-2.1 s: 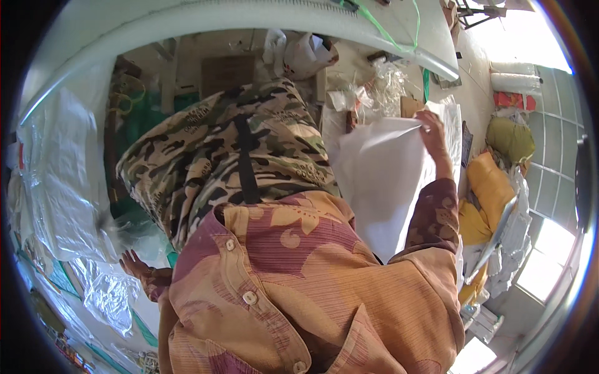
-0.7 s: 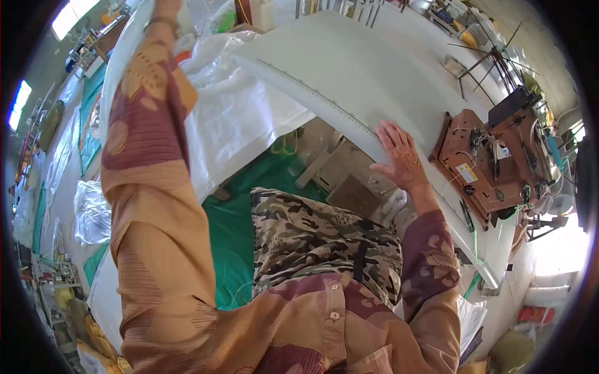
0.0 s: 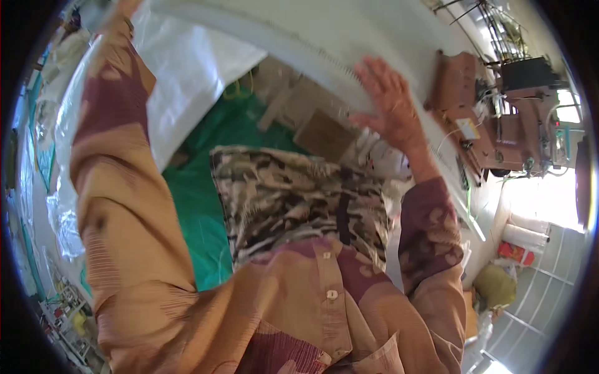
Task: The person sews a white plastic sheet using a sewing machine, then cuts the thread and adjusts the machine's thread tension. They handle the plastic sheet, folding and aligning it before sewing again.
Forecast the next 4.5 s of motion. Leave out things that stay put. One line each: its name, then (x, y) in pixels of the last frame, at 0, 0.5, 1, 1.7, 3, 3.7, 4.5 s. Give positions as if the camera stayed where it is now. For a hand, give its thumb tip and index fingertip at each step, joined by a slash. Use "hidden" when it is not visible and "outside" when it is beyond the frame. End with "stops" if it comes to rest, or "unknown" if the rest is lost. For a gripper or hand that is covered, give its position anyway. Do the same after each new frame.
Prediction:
white woven plastic sheet: (183, 79) (183, 79) (183, 79) (183, 79) (183, 79) (183, 79) (169, 94)
clear plastic liner: (70, 131) (87, 132) (109, 133) (108, 145) (107, 111) stops
right hand: (357, 115)/(360, 69) (362, 106)/(364, 54) (354, 102)/(363, 50) (361, 99)/(361, 54) (362, 106)/(361, 56) (365, 106)/(360, 56) (356, 102)/(355, 57)

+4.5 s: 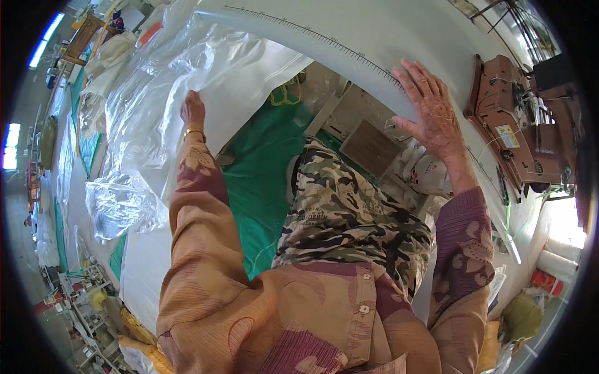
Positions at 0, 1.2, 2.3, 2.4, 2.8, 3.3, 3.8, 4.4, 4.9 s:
white woven plastic sheet: (220, 98) (234, 257) (279, 226) (282, 226) (338, 315) (392, 340) (393, 331) (400, 283) (408, 270)
clear plastic liner: (154, 108) (154, 108) (140, 165) (139, 119) (186, 122) stops
left hand: (196, 92)/(196, 96) (317, 264)/(313, 260) (152, 22)/(147, 7) (197, 18)/outside (385, 257)/(400, 243) (318, 274)/(326, 271) (409, 274)/(411, 263) (405, 249)/(403, 245) (404, 252)/(404, 244)
right hand: (401, 116)/(398, 71) (400, 148)/(367, 136) (415, 207)/(425, 191) (415, 215)/(422, 201) (405, 221)/(396, 226) (431, 227)/(427, 223) (431, 245)/(425, 244) (411, 247)/(406, 246) (408, 246)/(403, 245)

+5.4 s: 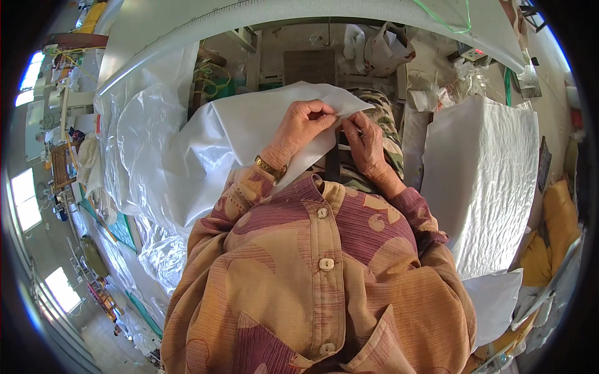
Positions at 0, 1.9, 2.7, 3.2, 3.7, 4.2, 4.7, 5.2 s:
white woven plastic sheet: (234, 142) hidden (229, 121) (245, 109) (224, 126) (212, 114) stops
clear plastic liner: (142, 151) (142, 151) (142, 151) (155, 163) (119, 166) (40, 236) (100, 243) (218, 126)
right hand: (344, 122)/(344, 120) (367, 196)/(367, 185) (239, 32)/(225, 13) (247, 18)/(235, 3) (215, 18)/(204, 7) (99, 135)/(64, 83) (212, 38)/(211, 45) outside

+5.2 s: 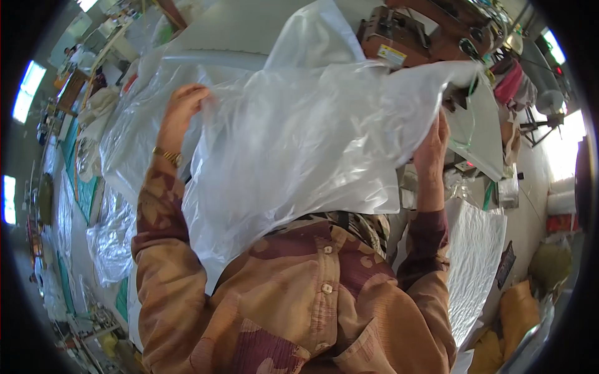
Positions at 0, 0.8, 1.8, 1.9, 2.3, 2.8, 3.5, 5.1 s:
white woven plastic sheet: (304, 145) (304, 145) (304, 145) (304, 145) (304, 145) (304, 145) (307, 127) (384, 115)
clear plastic liner: (299, 150) (300, 130) (328, 153) (333, 154) (341, 165) (318, 133) (327, 120) hidden
left hand: (206, 88)/(209, 90) (185, 78)/(186, 78) (332, 98)/(318, 90) (336, 101)/(321, 92) (347, 102)/(329, 102) (322, 17)/(311, 29) (304, 25)/(294, 37) (392, 3)/(376, 11)
right hand: (433, 109)/(421, 99) (404, 158)/(396, 155) (388, 174)/(395, 154) (376, 158)/(373, 148) (359, 105)/(347, 113) (354, 175)/(355, 170) (355, 38)/(348, 47) (467, 74)/(467, 63)

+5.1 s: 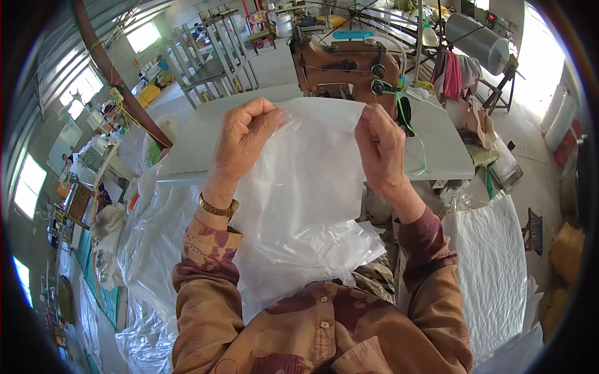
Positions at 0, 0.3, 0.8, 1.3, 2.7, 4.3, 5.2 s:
white woven plastic sheet: (299, 201) (294, 203) (294, 207) (288, 213) (276, 235) (307, 194) (313, 201)
clear plastic liner: (299, 220) (297, 220) (298, 217) (295, 222) (297, 243) (311, 217) (314, 221)
left hand: (278, 113)/(273, 124) (274, 109)/(270, 120) (280, 106)/(277, 119) (274, 112)/(265, 123) (325, 112)/(318, 128) (312, 115)/(305, 120) (302, 111)/(301, 110)
right hand: (362, 126)/(356, 118) (368, 118)/(351, 113) (346, 103)/(350, 96) (346, 80)/(351, 87) (338, 154)/(330, 127) (317, 127)/(315, 120) (318, 127)/(314, 116)

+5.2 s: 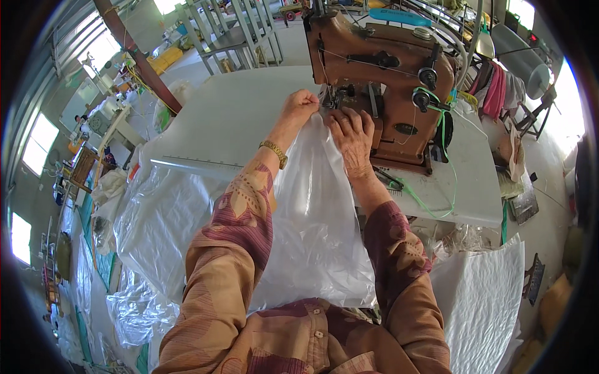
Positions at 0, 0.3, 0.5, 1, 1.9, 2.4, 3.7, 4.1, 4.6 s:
white woven plastic sheet: (309, 229) (308, 228) (308, 228) (312, 222) (284, 248) (289, 250) (212, 236) (215, 240) (217, 242)
clear plastic liner: (309, 243) (308, 241) (308, 241) (312, 235) (283, 244) (292, 245) (231, 216) (237, 220) (232, 223)
left hand: (318, 105)/(317, 103) (319, 102)/(319, 100) (320, 101)/(320, 98) (322, 98)/(321, 97) (236, 315)/(206, 278) (238, 299)/(233, 290) (256, 264)/(261, 247) (220, 318)/(219, 315) (286, 261)/(284, 256)
right hand: (334, 131)/(331, 116) (335, 132)/(331, 114) (336, 132)/(331, 113) (341, 128)/(332, 111) (345, 122)/(336, 105) (364, 191)/(365, 187) (295, 237)/(294, 239) (296, 243)/(295, 243) (298, 260)/(300, 255)

